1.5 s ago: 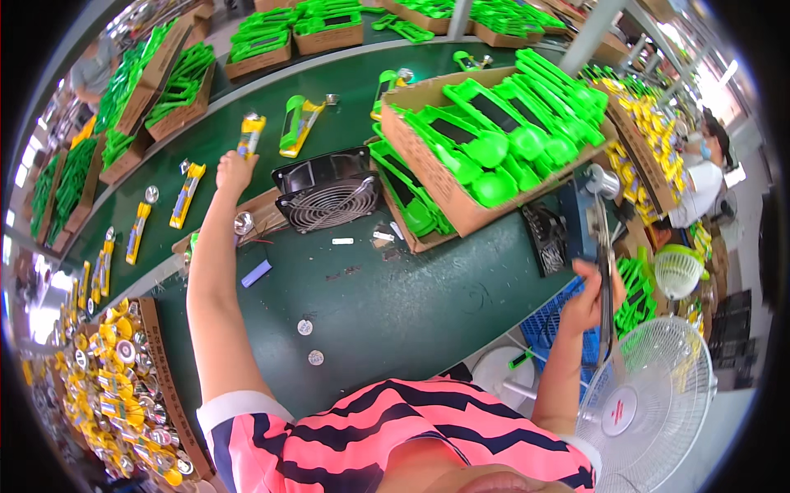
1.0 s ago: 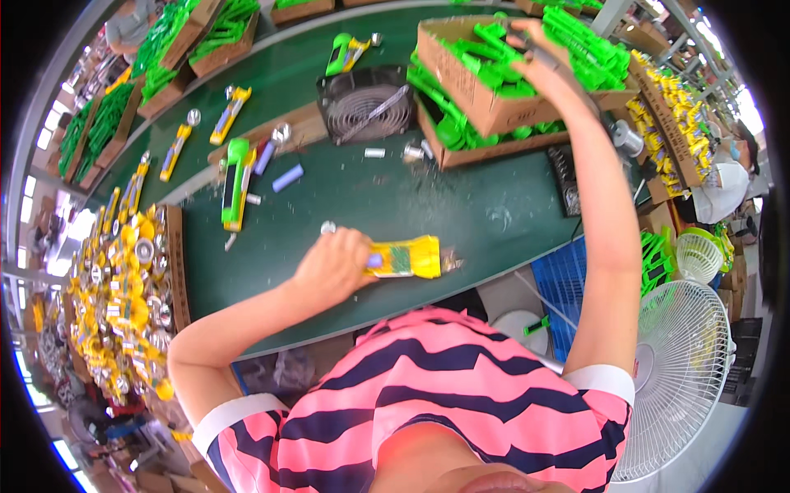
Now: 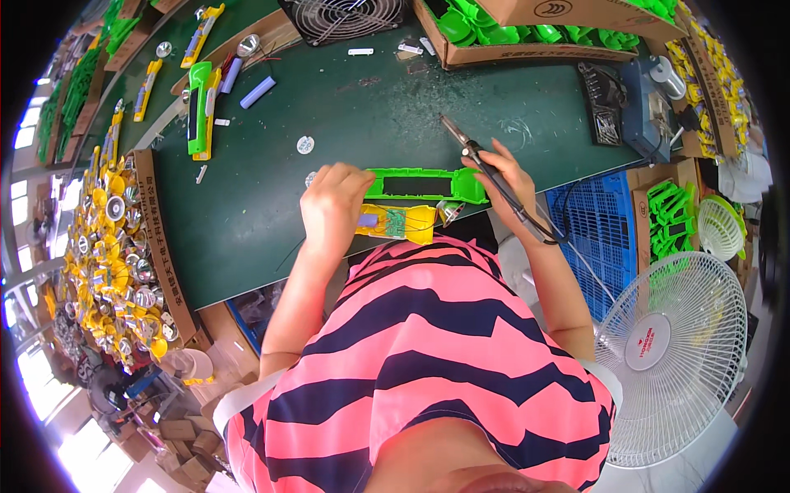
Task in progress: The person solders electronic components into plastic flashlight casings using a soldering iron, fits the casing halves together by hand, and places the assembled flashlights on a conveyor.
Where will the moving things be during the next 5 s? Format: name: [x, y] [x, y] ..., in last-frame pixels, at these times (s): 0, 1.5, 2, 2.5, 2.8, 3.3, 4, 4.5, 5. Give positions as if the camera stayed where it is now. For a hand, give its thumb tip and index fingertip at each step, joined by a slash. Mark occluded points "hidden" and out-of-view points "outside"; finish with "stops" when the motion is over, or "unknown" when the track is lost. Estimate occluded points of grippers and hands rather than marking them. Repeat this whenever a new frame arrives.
soldering iron: [489, 170] [457, 178] [483, 180] [489, 176] [489, 181] [484, 178] [457, 177] [487, 174] [482, 167]
green flashlight half with solar panel: [416, 186] [401, 185] [403, 186] [408, 185] [407, 185] [412, 185] [382, 184] stops
left hand: [364, 182]/[367, 177] [364, 185]/[366, 185] [362, 186]/[365, 186] [360, 185]/[362, 187] [360, 184]/[363, 184] [402, 227]/[415, 217] [400, 189]/[395, 186] [396, 187]/[396, 185] [393, 185]/[395, 184]
right hand: [478, 173]/[482, 154] [443, 182]/[443, 176] [473, 185]/[474, 172] [469, 210]/[477, 172] [468, 210]/[475, 174] [467, 206]/[476, 169] [444, 205]/[451, 166] [466, 193]/[470, 168] [470, 173]/[471, 166]

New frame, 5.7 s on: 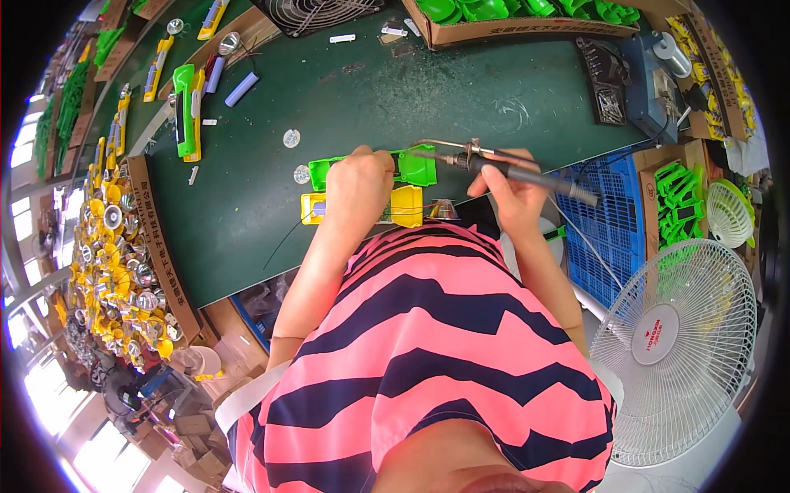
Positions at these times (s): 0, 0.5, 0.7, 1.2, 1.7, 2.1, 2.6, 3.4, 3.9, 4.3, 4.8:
soldering iron: [494, 168] [431, 186] [429, 185] [442, 159] [483, 216] [483, 213] [484, 210] [543, 165] [564, 158] [659, 166] hidden
yellow flashlight half with electronics: [363, 207] [363, 207] [365, 206] [369, 189] [370, 190] [370, 190] [370, 188] [370, 192] [335, 108] outside outside
green flashlight half with solar panel: [373, 170] [374, 166] [374, 165] [369, 150] [371, 148] [371, 148] [371, 148] [360, 152] [302, 94] outside outside
left hand: [386, 170]/[386, 170] [388, 171]/[387, 168] [382, 179]/[376, 176] [360, 212]/[367, 201] [376, 208]/[382, 201] [376, 208]/[382, 200] [378, 206]/[382, 199] [306, 167]/[309, 145] [298, 158]/[254, 146] outside [238, 14]/outside
right hand: [483, 174]/[486, 157] [415, 229]/[413, 175] [415, 226]/[416, 170] [426, 203]/[414, 148] [465, 218]/[474, 204] [464, 213]/[472, 201] [463, 213]/[470, 198] [533, 164]/[540, 151] [557, 154]/[563, 147] [654, 173]/[664, 166] unknown

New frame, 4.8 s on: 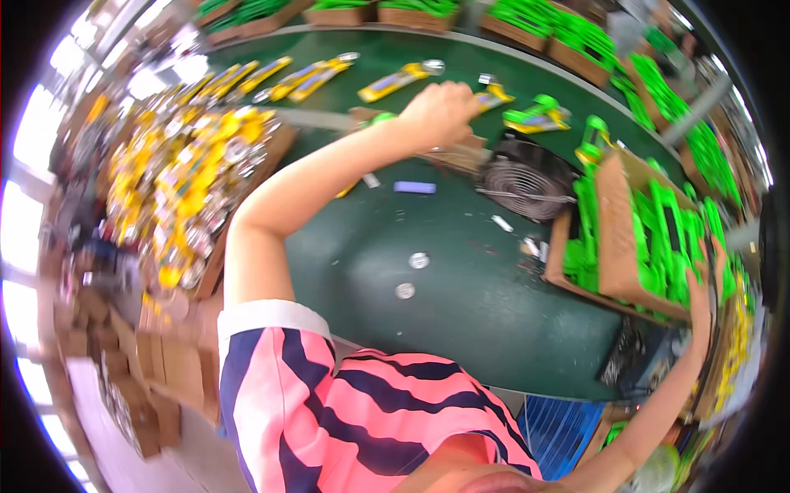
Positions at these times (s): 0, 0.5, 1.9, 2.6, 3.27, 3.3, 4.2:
soldering iron: [713, 286] [725, 297] [509, 358] [508, 372] [500, 352] [500, 352] [522, 368]
green flashlight half with solar panel: hidden [698, 226] [479, 323] [471, 342] [461, 334] [460, 334] [466, 339]
left hand: [459, 132]/[463, 111] [179, 171]/[200, 153] [469, 352]/[477, 347] [441, 318]/[446, 317] [435, 319]/[437, 318] stops
right hand: [698, 272]/[711, 241] [719, 276]/[730, 254] [499, 360]/[514, 350] [495, 373]/[513, 361] [491, 349]/[492, 344] [490, 349]/[492, 344] [497, 376]/[516, 360]

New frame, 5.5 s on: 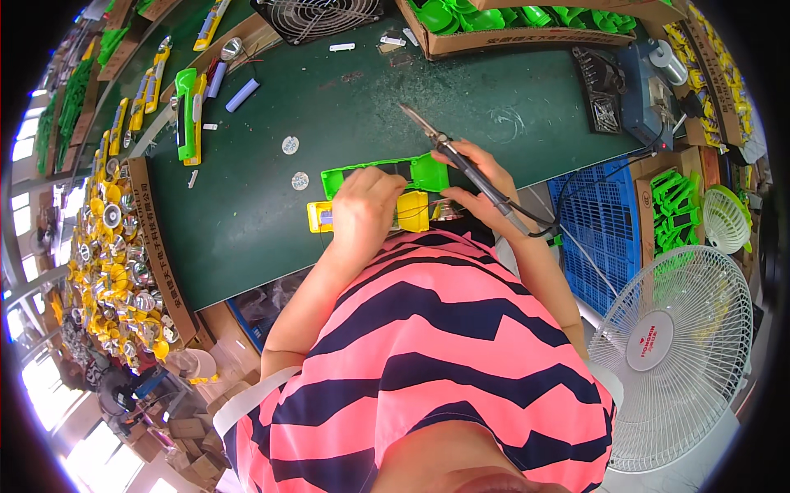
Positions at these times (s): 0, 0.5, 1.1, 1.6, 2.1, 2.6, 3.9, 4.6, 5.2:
soldering iron: [464, 165] [481, 158] [477, 165] [435, 196] [441, 161] [487, 219] [491, 211] [484, 212] [483, 215]
yellow flashlight half with electronics: [369, 214] [365, 216] [365, 216] [366, 215] [376, 194] stops
green flashlight half with solar panel: [385, 176] [375, 181] [375, 179] [375, 178] [376, 156] stops
left hand: [400, 190]/[405, 185] [388, 183]/[389, 183] unknown
right hand: [447, 194]/[448, 151] [470, 163]/[470, 154] [465, 172]/[466, 160] [417, 235]/[423, 180] [434, 208]/[435, 149] [465, 223]/[469, 212] [478, 211]/[484, 197] [471, 215]/[477, 204] [474, 218]/[481, 204]

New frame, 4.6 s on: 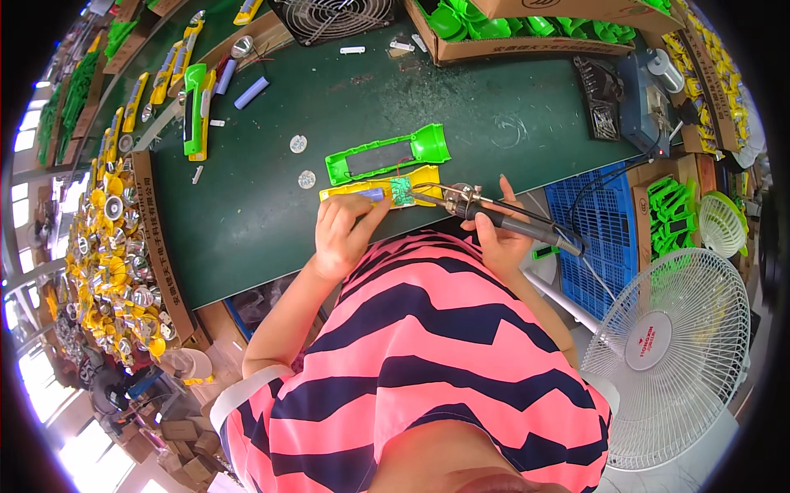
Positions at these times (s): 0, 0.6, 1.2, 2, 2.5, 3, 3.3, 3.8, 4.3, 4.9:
soldering iron: [488, 214] [487, 218] [483, 215] [561, 195] [576, 180] [586, 184] [617, 169] outside hidden hidden
yellow flashlight half with electronics: [381, 192] [383, 193] [383, 191] [383, 194] [274, 35] outside outside outside hidden hidden
green flashlight half with solar panel: [385, 155] [385, 155] [385, 155] [370, 155] [244, 25] outside outside outside hidden hidden
yellow flashlight half with electronics: hidden hidden hidden outside outside outside outside outside [359, 212] [373, 214]
left hand: [377, 225]/[392, 207] [384, 223]/[395, 201] [381, 221]/[397, 205] [315, 175]/[318, 153] [252, 114]/[214, 90] [272, 3]/outside outside [222, 9]/outside [356, 238]/[352, 201] [370, 175]/[380, 161]
right hand: [475, 218]/[482, 207] [477, 221]/[485, 207] [472, 215]/[476, 203] [551, 188]/[562, 176] [569, 175]/[578, 166] [580, 181]/[592, 174] [618, 180]/[625, 172] unknown

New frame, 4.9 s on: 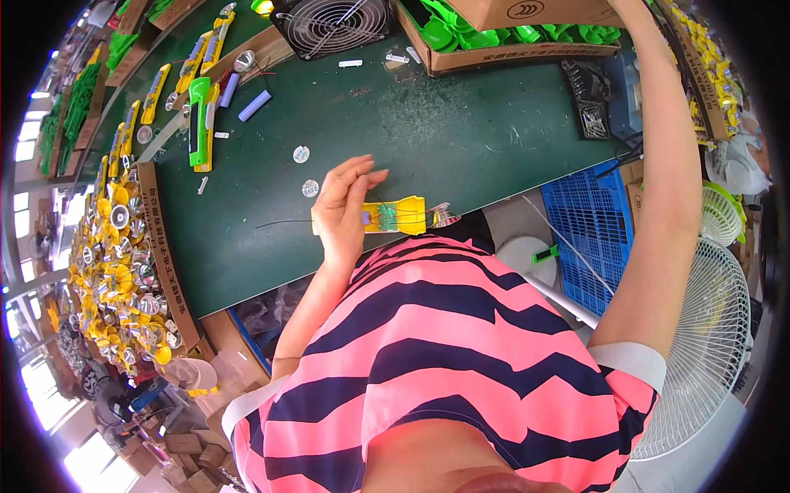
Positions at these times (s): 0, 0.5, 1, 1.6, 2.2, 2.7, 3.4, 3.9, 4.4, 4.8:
soldering iron: hidden outside [465, 146] [458, 190] [448, 191] [477, 200] [478, 195] [474, 193] [489, 192] [481, 183]
green flashlight half with solar panel: hidden hidden [415, 161] [398, 194] [395, 192] [401, 194] [402, 193] [403, 194] [380, 192] [380, 194]
left hand: [369, 182]/[378, 168] [357, 189]/[364, 174] [346, 197]/[348, 191] [361, 194]/[362, 196] [359, 194]/[361, 196] [359, 193]/[359, 196] [359, 191]/[360, 192] [398, 225]/[406, 219] [387, 195]/[390, 193] [393, 196]/[395, 195]
right hand: outside outside [479, 152]/[462, 133] [445, 193]/[447, 183] [433, 196]/[435, 187] [468, 209]/[475, 187] [458, 218]/[469, 181] [456, 218]/[462, 183] [461, 201]/[468, 182] [470, 188]/[472, 174]

